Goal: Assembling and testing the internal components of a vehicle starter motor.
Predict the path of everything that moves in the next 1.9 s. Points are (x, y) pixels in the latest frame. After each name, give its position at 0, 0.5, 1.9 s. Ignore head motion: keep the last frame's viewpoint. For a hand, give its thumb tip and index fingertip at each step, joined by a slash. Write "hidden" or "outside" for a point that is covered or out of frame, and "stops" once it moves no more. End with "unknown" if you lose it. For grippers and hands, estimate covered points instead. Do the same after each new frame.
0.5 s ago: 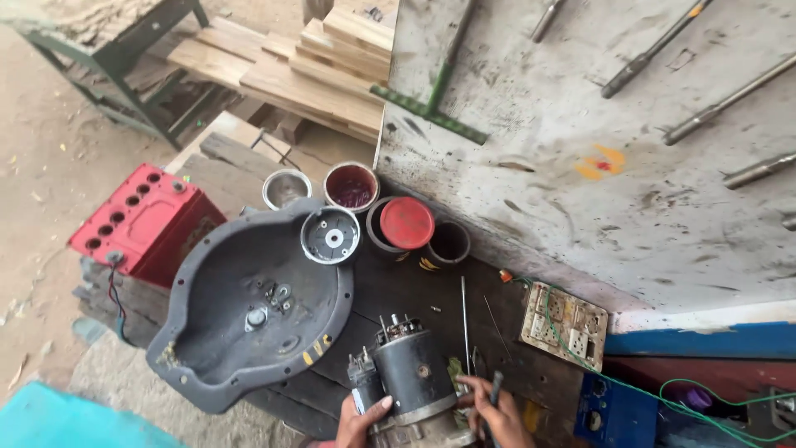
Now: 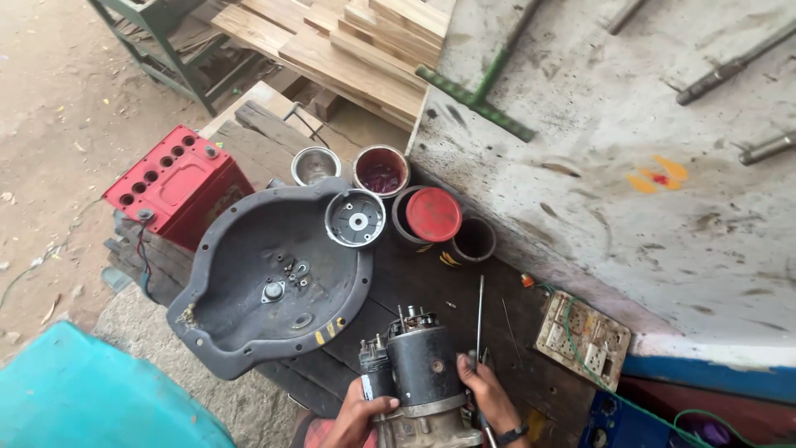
T-handle socket wrench with black grip: (479, 404) (527, 422) (503, 375)
right hand: (466, 356)/(456, 375) (509, 357)/(522, 372) (468, 367)/(436, 354)

